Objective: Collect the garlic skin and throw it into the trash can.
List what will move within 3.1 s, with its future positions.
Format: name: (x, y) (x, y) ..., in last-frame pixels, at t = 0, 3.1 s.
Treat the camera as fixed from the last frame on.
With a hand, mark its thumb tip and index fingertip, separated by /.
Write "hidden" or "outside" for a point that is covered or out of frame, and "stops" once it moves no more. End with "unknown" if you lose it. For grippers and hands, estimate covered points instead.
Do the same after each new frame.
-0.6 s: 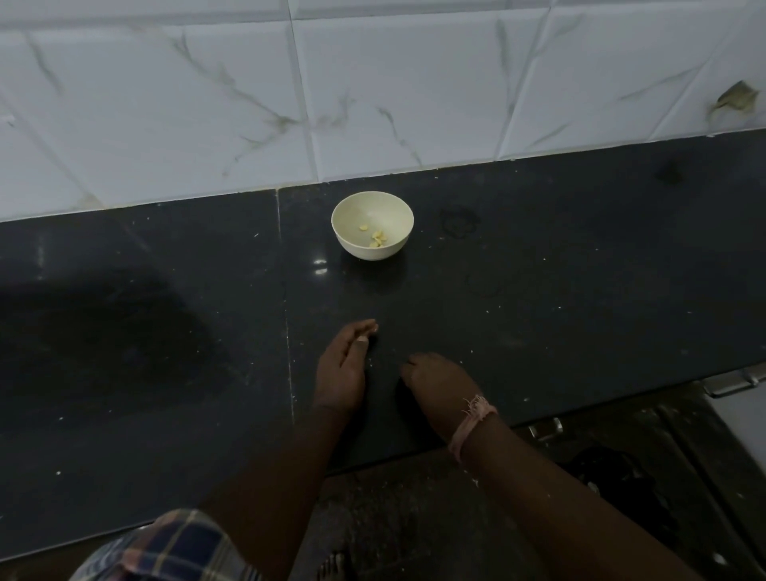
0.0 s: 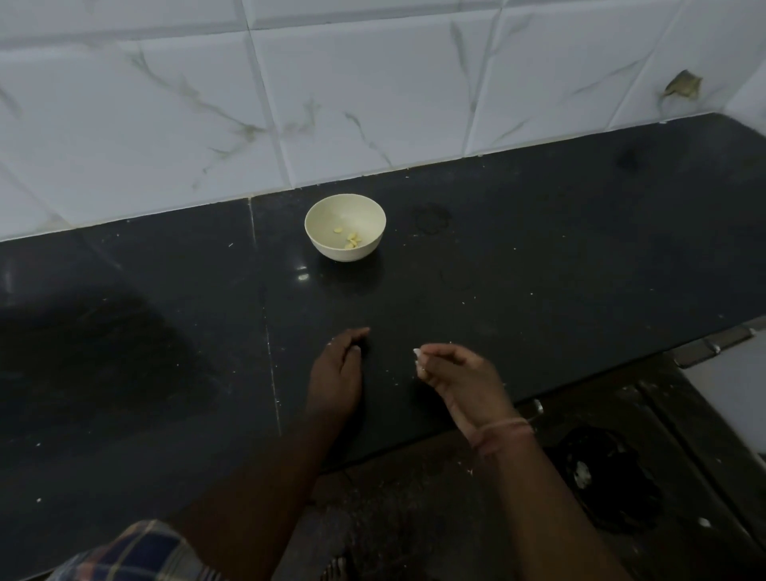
left hand: (351, 348)/(365, 330) (523, 465)/(547, 432)

